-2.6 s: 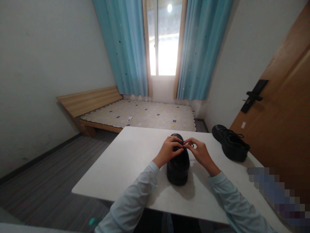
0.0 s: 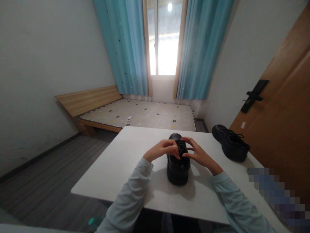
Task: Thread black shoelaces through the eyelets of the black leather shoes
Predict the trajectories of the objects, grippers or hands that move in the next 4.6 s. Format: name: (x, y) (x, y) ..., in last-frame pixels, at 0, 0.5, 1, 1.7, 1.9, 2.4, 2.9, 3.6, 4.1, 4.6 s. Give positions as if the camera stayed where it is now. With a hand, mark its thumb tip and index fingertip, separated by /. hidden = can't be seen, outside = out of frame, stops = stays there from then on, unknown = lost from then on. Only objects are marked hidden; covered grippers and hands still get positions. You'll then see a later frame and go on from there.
left hand: (179, 147)/(177, 153) (171, 137)/(169, 139) (174, 141)/(173, 142) (173, 141)/(172, 142) (173, 141)/(172, 142) (170, 139)/(169, 141) (169, 140)/(168, 142) (169, 142)/(168, 143) (174, 141)/(173, 139) (177, 143)/(175, 143)
right hand: (182, 155)/(182, 139) (181, 155)/(181, 138) (187, 141)/(182, 139) (179, 138)/(182, 140) (177, 139)/(181, 141) (182, 139)/(184, 142) (183, 140)/(187, 144) (183, 142)/(187, 145) (183, 140)/(185, 140) (179, 141)/(184, 144)

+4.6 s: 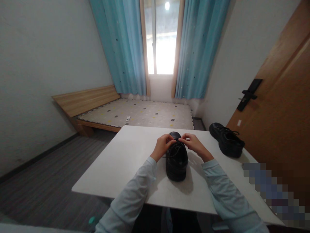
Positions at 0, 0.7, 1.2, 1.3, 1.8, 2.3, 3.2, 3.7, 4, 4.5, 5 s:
left hand: (176, 141)/(174, 141) (172, 138)/(170, 142) (176, 141)/(174, 142) (176, 141)/(174, 142) (173, 141)/(172, 142) (170, 139)/(170, 141) (168, 142)/(166, 144) (168, 143)/(165, 145) (168, 143)/(166, 145) (169, 140)/(168, 139) (177, 144)/(174, 143)
right hand: (178, 139)/(182, 142) (181, 138)/(185, 142) (180, 138)/(182, 141) (179, 138)/(181, 141) (181, 140)/(181, 142) (184, 139)/(185, 141) (186, 143)/(187, 145) (186, 144)/(187, 146) (187, 145)/(187, 147) (185, 141)/(185, 141) (178, 140)/(181, 143)

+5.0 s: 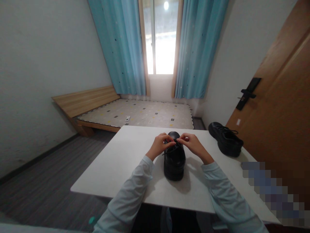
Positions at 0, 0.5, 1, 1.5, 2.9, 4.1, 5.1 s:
left hand: (176, 143)/(173, 143) (174, 143)/(172, 143) (170, 142)/(168, 144) (171, 140)/(169, 141) (174, 138)/(173, 140) (169, 135)/(165, 140) (169, 135)/(165, 139)
right hand: (176, 140)/(179, 142) (178, 141)/(180, 143) (185, 140)/(187, 143) (184, 142)/(185, 145) (179, 138)/(184, 141) (181, 144)/(186, 146) (176, 146)/(175, 140)

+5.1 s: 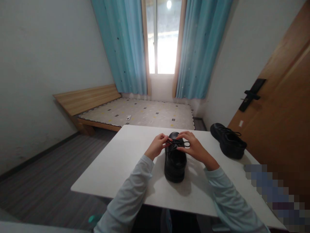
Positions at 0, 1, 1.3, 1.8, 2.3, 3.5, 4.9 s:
black leather shoe: (175, 158) (175, 158) (175, 159) (175, 159) (176, 159) (175, 159) (174, 150)
black shoelace: (176, 142) (174, 143) (176, 142) (176, 141) (177, 142) (176, 139) (181, 157)
left hand: (171, 136)/(166, 139) (173, 137)/(170, 138) (176, 140)/(176, 137) (174, 136)/(174, 136) (177, 140)/(177, 139) (175, 135)/(174, 137) (181, 162)/(187, 166)
right hand: (177, 147)/(177, 140) (175, 143)/(176, 142) (175, 141)/(175, 141) (178, 139)/(177, 139) (176, 141)/(179, 141) (170, 147)/(178, 134) (170, 148)/(174, 140)

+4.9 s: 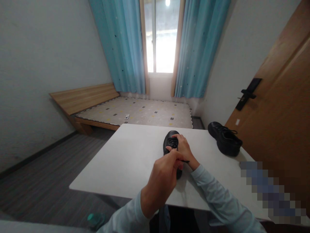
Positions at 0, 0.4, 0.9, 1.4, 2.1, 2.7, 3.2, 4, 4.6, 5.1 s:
black leather shoe: (172, 148) (173, 157) stops
black shoelace: (177, 154) (174, 135) (166, 135) (167, 139) (172, 141) (173, 140) (173, 140) (175, 139) (176, 138) (177, 138)
left hand: (177, 159)/(183, 163) (172, 128)/(172, 128) (159, 121)/(158, 123) (165, 134)/(163, 135) (172, 137)/(166, 144) (174, 136)/(170, 138) (176, 139)/(172, 139) (176, 143)/(173, 138) (175, 143)/(176, 142) (175, 142)/(173, 141)
right hand: (168, 147)/(172, 138) (167, 146)/(172, 138) (168, 146)/(172, 138) (170, 142)/(171, 142) (174, 144)/(174, 145) (175, 140)/(175, 137) (172, 142)/(172, 140) (176, 137)/(178, 136) (177, 135)/(179, 136) (180, 135)/(181, 137)

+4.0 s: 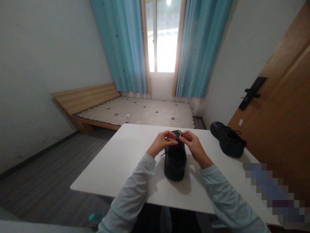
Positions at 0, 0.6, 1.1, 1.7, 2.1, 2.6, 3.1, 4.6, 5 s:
left hand: (179, 144)/(175, 139) (177, 143)/(178, 143) (178, 143)/(176, 141) (179, 144)/(174, 143) (177, 141)/(172, 142) (170, 130)/(170, 135) (167, 129)/(166, 135) (168, 130)/(164, 135) (174, 140)/(171, 131)
right hand: (179, 137)/(181, 137) (180, 136)/(182, 137) (182, 135)/(184, 137) (184, 135)/(185, 137) (185, 135)/(186, 136) (184, 135)/(186, 136) (188, 133)/(187, 135) (185, 137)/(187, 139) (184, 134)/(187, 133)

